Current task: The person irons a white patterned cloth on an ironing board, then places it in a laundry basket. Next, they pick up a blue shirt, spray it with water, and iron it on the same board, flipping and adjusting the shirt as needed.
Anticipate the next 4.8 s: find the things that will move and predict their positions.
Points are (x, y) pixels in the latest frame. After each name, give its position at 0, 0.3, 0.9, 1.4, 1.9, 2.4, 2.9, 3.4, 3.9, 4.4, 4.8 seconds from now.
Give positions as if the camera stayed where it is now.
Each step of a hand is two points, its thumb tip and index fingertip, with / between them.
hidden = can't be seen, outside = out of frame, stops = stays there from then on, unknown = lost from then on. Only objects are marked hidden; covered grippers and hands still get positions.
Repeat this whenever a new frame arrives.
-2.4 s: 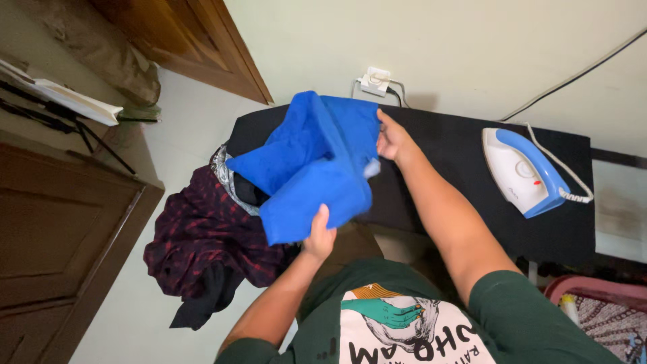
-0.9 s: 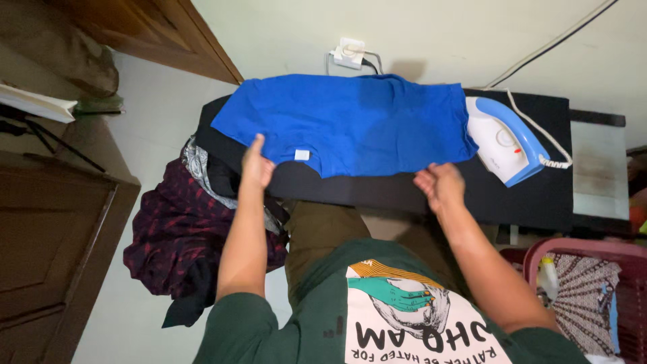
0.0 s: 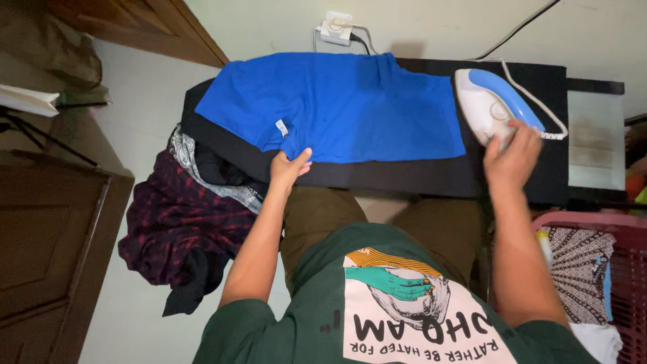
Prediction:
blue T-shirt: (334, 108) (333, 103) (332, 108) (330, 109) (330, 110) (328, 109) (324, 110) (319, 110) (322, 102) (328, 105) (323, 104)
white and blue iron: (495, 109) (494, 106) (417, 140) (428, 133) (439, 94) (414, 159) (382, 128) (383, 137) (322, 148) (345, 156) (312, 160)
left hand: (309, 152)/(304, 148) (306, 150)/(302, 146) (310, 155)/(306, 155) (308, 153)/(305, 152) (310, 154)/(306, 152) (302, 148)/(304, 151) (299, 145)/(300, 165) (264, 122)/(246, 116) (261, 125)/(245, 121) (293, 153)/(285, 151) (235, 127)/(249, 134)
right hand: (497, 141)/(512, 128) (495, 94)/(511, 73) (411, 135)/(427, 124) (424, 129)/(434, 117) (434, 87)/(451, 74) (421, 156)/(427, 145) (382, 127)/(385, 112) (386, 129)/(391, 120) (322, 147)/(323, 132) (354, 152)/(356, 140) (314, 157)/(315, 142)

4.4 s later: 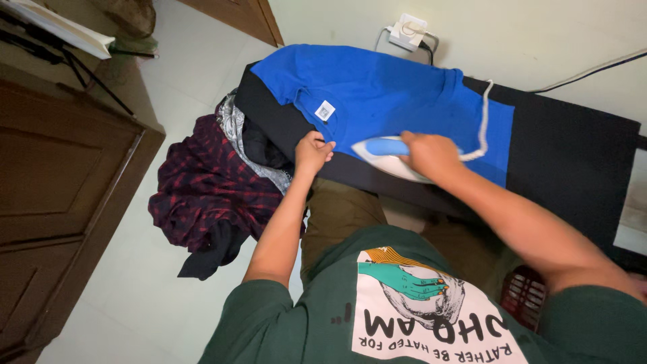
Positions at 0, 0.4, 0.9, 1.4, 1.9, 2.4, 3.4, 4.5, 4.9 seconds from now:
blue T-shirt: (382, 104) (376, 103) (390, 87) (382, 94) (389, 104) stops
white and blue iron: (399, 158) (365, 155) (399, 123) (386, 142) (479, 145) (484, 162) (489, 163) (392, 155) (487, 133)
left hand: (334, 144)/(325, 140) (283, 105)/(292, 115) (282, 81)/(284, 77) (282, 90)/(271, 83) (398, 151)/(382, 116) (372, 160)/(388, 144) (361, 166)/(374, 149) (320, 142)/(284, 113) (321, 144)/(293, 116)
right hand: (402, 157)/(407, 144) (360, 152)/(365, 138) (390, 123)/(405, 108) (380, 146)/(383, 128) (470, 145)/(483, 136) (470, 165)/(473, 155) (473, 163)/(480, 154) (378, 148)/(381, 134) (472, 125)/(475, 116)

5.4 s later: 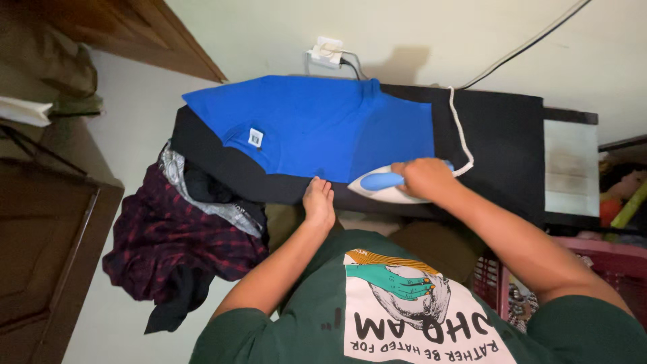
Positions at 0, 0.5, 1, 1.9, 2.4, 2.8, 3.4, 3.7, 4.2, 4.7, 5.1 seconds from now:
blue T-shirt: (313, 126) (328, 125) (306, 130) (333, 141) (327, 138) (370, 67) (327, 124) (335, 89) (353, 129) (352, 130) (349, 135)
white and blue iron: (396, 183) (509, 133) (521, 142) stops
left hand: (315, 179)/(319, 177) (360, 163)/(363, 164) (317, 191)/(318, 175) (226, 186)/(233, 177) (207, 173)/(223, 171) (200, 24)/(211, 17) (226, 102)/(234, 108) (208, 71)/(224, 77) (236, 152)/(249, 155) (242, 184)/(246, 187) (229, 152)/(223, 171)
right hand: (401, 183)/(400, 173) (492, 122)/(514, 118) (395, 103)/(386, 114) (468, 150)/(470, 139) (417, 131)/(420, 128) (590, 45)/(603, 41) (493, 131)/(490, 136) (538, 77)/(535, 80) (472, 179)/(473, 182) (475, 178)/(489, 173) (514, 147)/(526, 137)

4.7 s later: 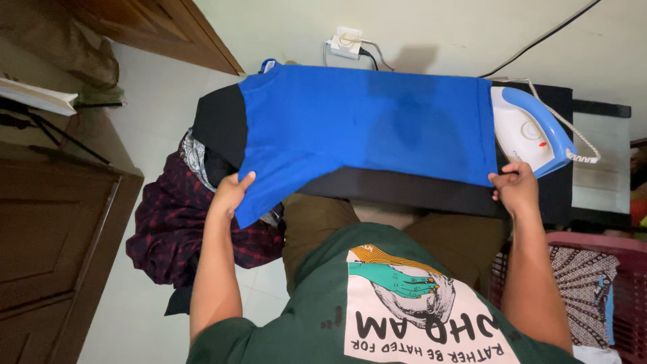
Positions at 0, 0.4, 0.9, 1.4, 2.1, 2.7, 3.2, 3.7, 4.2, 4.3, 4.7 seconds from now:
blue T-shirt: (364, 123) (361, 128) (359, 127) (359, 127) (359, 127) (359, 127) (359, 127) (360, 133) (359, 151) (354, 141) (360, 153)
white and blue iron: (532, 131) (532, 131) (527, 102) (409, 147) (431, 173) (361, 163) (436, 172) (423, 105) (335, 132) (341, 102) (304, 143)
left hand: (254, 175)/(258, 178) (241, 143)/(236, 161) (267, 132)/(254, 121) (335, 182)/(340, 174) (341, 186)/(340, 179) (338, 188)/(333, 184) (253, 127)/(242, 132) (246, 131)/(244, 139) stops
right hand: (489, 175)/(505, 171) (533, 144)/(546, 134) (529, 89)/(553, 76) (418, 138)/(420, 131) (433, 175)/(443, 157) (358, 167)/(367, 149) (455, 176)/(466, 163) (425, 114)/(436, 98) (351, 131)/(358, 115) (353, 96)/(364, 80) (333, 149)/(334, 128)

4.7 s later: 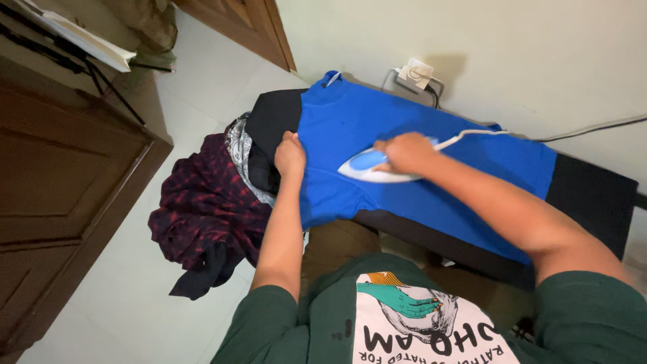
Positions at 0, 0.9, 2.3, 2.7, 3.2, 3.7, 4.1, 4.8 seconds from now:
blue T-shirt: (414, 182) (427, 161) stops
white and blue iron: (384, 164) (463, 149) (459, 188) (432, 120) (356, 113) (413, 134) (532, 159) (498, 203)
left hand: (295, 134)/(293, 139) (292, 137)/(283, 123) (345, 138)/(330, 116) (328, 138)/(308, 121) (313, 146)/(296, 123) (312, 147)/(306, 121) (317, 133)/(306, 117) (314, 131)/(304, 116)
right hand: (380, 170)/(384, 150) (459, 135)/(482, 121) (457, 194)/(462, 176) (422, 119)/(437, 102) (344, 117)/(356, 101) (404, 126)/(420, 112) (530, 140)/(553, 141) (503, 192)/(524, 191)

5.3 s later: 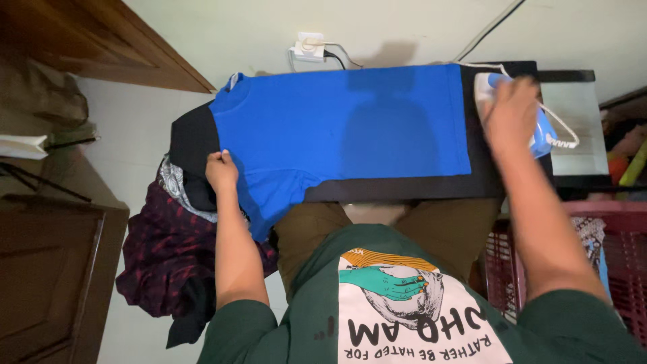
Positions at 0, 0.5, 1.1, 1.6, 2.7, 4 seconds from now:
blue T-shirt: (339, 127) (334, 127) (352, 151) (355, 153) (355, 156) (356, 170)
white and blue iron: (508, 113) (505, 111) (505, 111) (498, 112) (454, 64) (314, 134)
left hand: (224, 150)/(220, 154) (228, 152)/(225, 158) (243, 226)/(241, 228) (235, 154)/(215, 144) (224, 126)/(217, 129) (230, 134)/(227, 133)
right hand: (488, 106)/(504, 90) (454, 143)/(464, 148) (472, 219)/(484, 225) (500, 107)/(519, 83) (445, 60)/(452, 41) (308, 135)/(305, 121)

